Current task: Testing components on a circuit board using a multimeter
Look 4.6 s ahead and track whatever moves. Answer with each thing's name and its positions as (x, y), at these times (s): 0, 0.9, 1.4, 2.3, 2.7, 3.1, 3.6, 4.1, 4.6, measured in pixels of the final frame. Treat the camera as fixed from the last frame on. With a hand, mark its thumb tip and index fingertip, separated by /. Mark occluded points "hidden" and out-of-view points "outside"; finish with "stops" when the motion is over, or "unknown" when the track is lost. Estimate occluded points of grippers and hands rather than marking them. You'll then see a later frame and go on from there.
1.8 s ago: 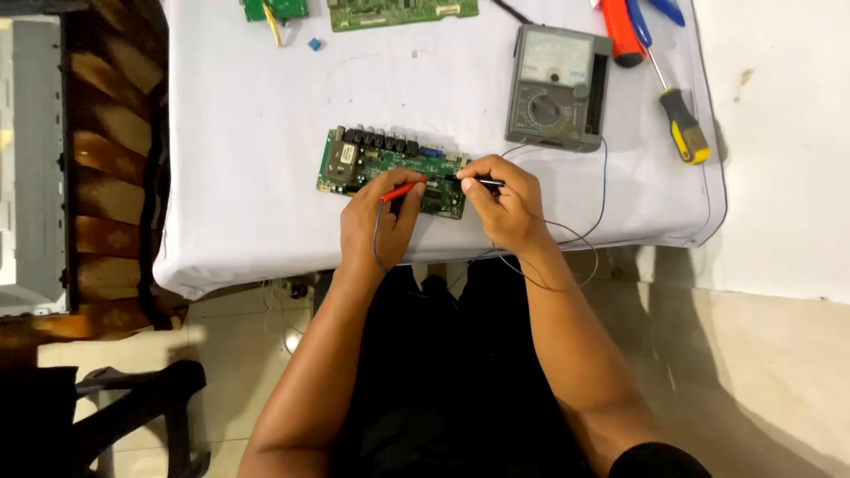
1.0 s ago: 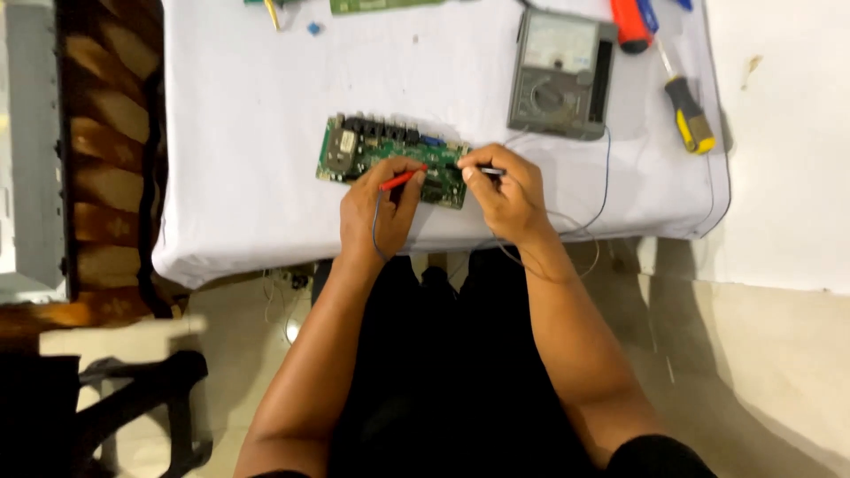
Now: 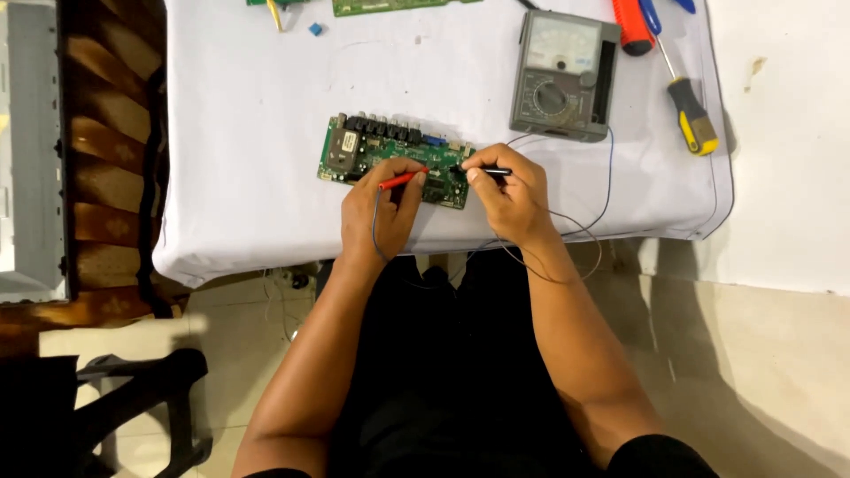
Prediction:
green circuit board with black connectors: (394, 159) (394, 159) (394, 159) (394, 159) (394, 159) (394, 159) (394, 159) (394, 159) (415, 152)
red multimeter probe: (401, 179) (399, 181) (424, 176) (394, 181) (414, 184) (361, 189) (425, 176) (426, 190) (404, 185)
black multimeter probe: (489, 171) (487, 170) (510, 173) (490, 166) (505, 171) (456, 166) (542, 145) (523, 159) (504, 173)
left hand: (425, 174)/(421, 167) (426, 175)/(420, 166) (438, 181)/(440, 171) (409, 188)/(409, 171) (428, 189)/(425, 176) (381, 193)/(381, 175) (446, 175)/(444, 162) (445, 187)/(444, 177) (427, 179)/(424, 168)
right hand: (471, 168)/(465, 164) (469, 167)/(464, 164) (489, 171)/(482, 170) (473, 162)/(468, 162) (486, 168)/(483, 166) (436, 168)/(430, 161) (538, 139)/(531, 142) (507, 148)/(498, 133) (479, 176)/(482, 155)

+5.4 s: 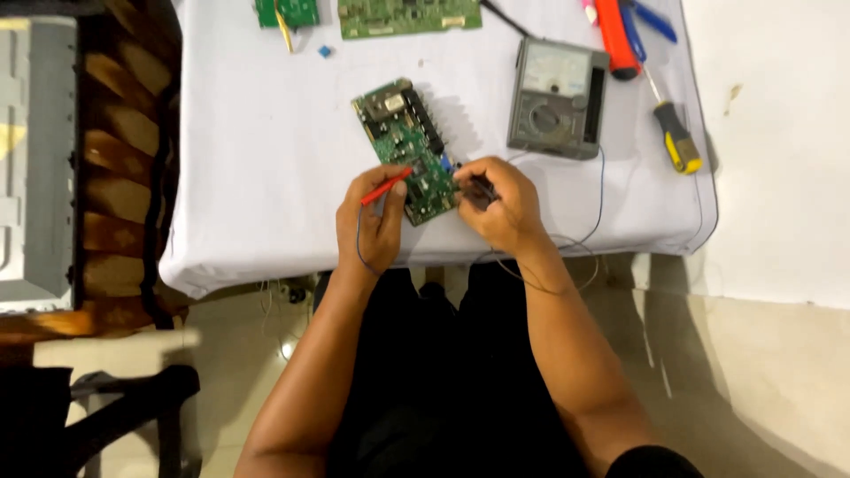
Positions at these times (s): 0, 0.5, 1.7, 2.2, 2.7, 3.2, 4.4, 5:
green circuit board with black connectors: (409, 150) (426, 130) stops
red multimeter probe: (385, 187) (388, 188) (405, 209) (420, 220) (417, 209) (421, 211) (420, 208) (407, 205)
black multimeter probe: (482, 187) (478, 186) (507, 178) (511, 174) (504, 182) (499, 184) (506, 176) (494, 178)
left hand: (400, 185)/(399, 174) (405, 182)/(404, 172) (425, 201)/(426, 195) (440, 217)/(442, 208) (435, 206)/(436, 194) (437, 207)/(443, 197) (435, 206)/(439, 196) (430, 201)/(430, 194)
right hand: (454, 195)/(456, 178) (450, 189)/(460, 173) (490, 175)/(482, 171) (495, 171)/(487, 167) (483, 181)/(480, 181) (480, 182)/(476, 183) (489, 173)/(485, 172) (477, 177)/(474, 173)

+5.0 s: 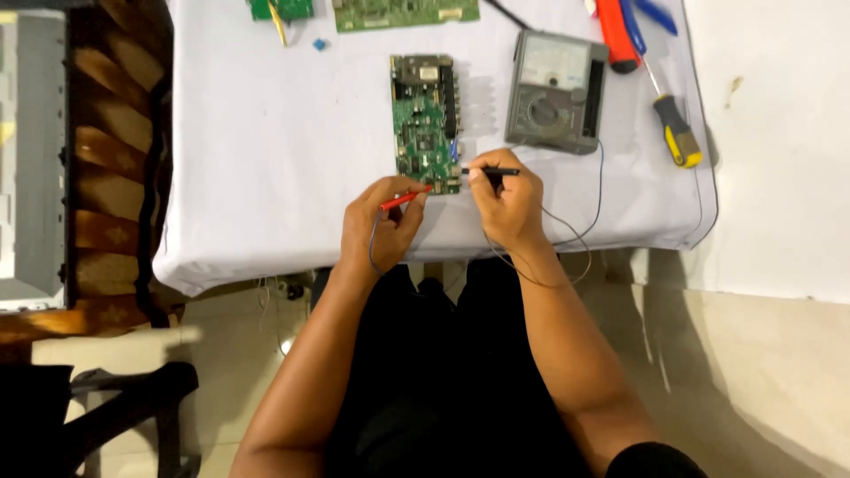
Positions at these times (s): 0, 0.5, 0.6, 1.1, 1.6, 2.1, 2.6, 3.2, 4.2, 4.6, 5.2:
red multimeter probe: (402, 199) (405, 199) (405, 199) (407, 203) (409, 202) (408, 200) (408, 205) (405, 205) (386, 195) (385, 191) (371, 194)
black multimeter probe: (491, 171) (494, 173) (492, 174) (481, 190) (479, 190) (479, 188) (480, 192) (484, 191) (503, 170) stops
left hand: (426, 195)/(426, 188) (423, 195)/(424, 187) (423, 196)/(424, 188) (422, 198)/(427, 191) (423, 198)/(428, 192) (421, 196)/(425, 191) (423, 200)/(428, 195) (425, 200)/(426, 194) (403, 185)/(401, 180) (401, 183)/(399, 179) (391, 184)/(386, 183)
right hand: (474, 170)/(471, 167) (476, 172)/(473, 170) (474, 173)/(471, 171) (459, 185)/(454, 182) (456, 186)/(452, 182) (456, 185)/(453, 181) (455, 187)/(451, 183) (460, 188)/(455, 186) (489, 165)/(485, 163) (484, 165)/(479, 164) (482, 164)/(478, 162)

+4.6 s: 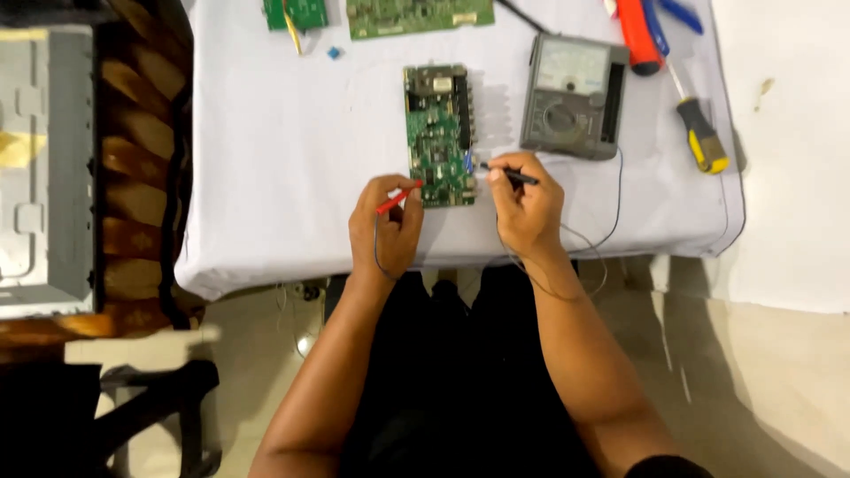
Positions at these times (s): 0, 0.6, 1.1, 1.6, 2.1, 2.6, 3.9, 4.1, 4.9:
red multimeter probe: (397, 198) (382, 201) (380, 203) (379, 198) (379, 200) (380, 200) stops
left hand: (413, 190)/(411, 186) (403, 191)/(397, 190) (398, 194)/(395, 192) (395, 190)/(393, 189) (395, 190)/(391, 188) (394, 191)/(392, 190) (402, 194)/(398, 193) stops

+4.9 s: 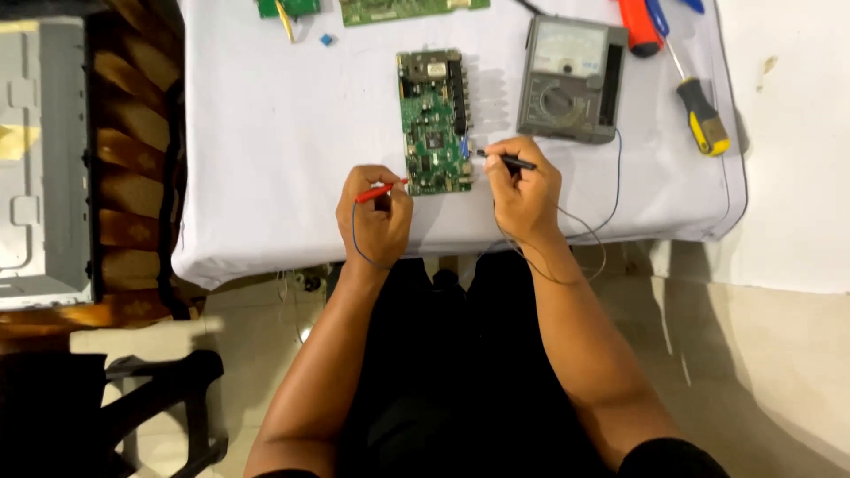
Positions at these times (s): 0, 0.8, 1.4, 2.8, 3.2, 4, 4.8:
red multimeter probe: (380, 191) (396, 197) (408, 195) (415, 189) (384, 175) stops
black multimeter probe: (509, 161) (507, 161) (508, 161) (507, 161) (507, 158) (492, 169) (470, 179)
left hand: (399, 185)/(397, 184) (414, 189)/(410, 186) (425, 187)/(422, 183) (433, 183)/(433, 173) (397, 168)/(395, 158) (399, 165)/(398, 156) (395, 175)/(393, 173)
right hand: (492, 155)/(488, 153) (491, 156)/(487, 152) (491, 156)/(486, 154) (494, 159)/(490, 154) (498, 157)/(493, 153) (479, 165)/(472, 160) (459, 181)/(454, 172)

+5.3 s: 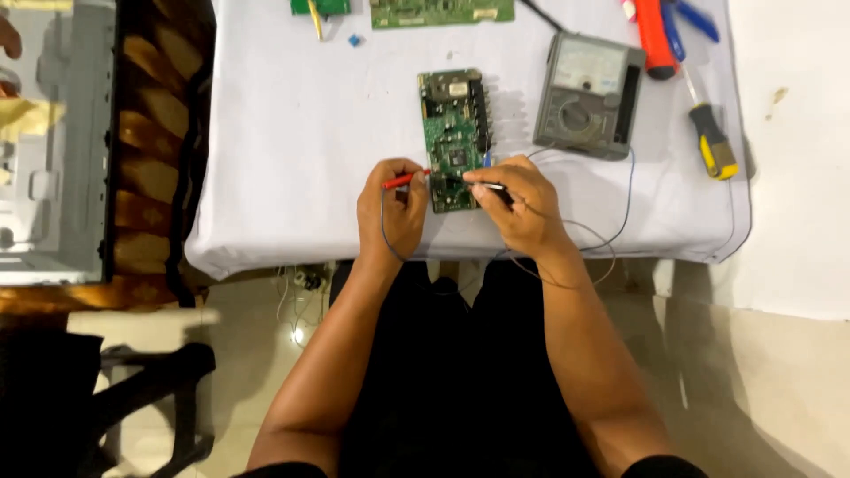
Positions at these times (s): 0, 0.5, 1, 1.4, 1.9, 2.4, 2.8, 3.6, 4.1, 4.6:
left hand: (418, 174)/(416, 172) (420, 174)/(417, 172) (420, 176)/(418, 172) (418, 174)/(417, 171) (419, 174)/(416, 171) (419, 174)/(417, 171) (420, 175)/(418, 172) (418, 178)/(417, 175) (432, 180)/(430, 176) (436, 184)/(436, 180)
right hand: (473, 186)/(467, 176) (474, 185)/(466, 173) (476, 184)/(471, 176) (479, 182)/(474, 174) (478, 188)/(472, 182) (482, 185)/(477, 180) (481, 188)/(474, 183) (483, 183)/(477, 180) (488, 183)/(481, 179) (490, 178)/(482, 177)

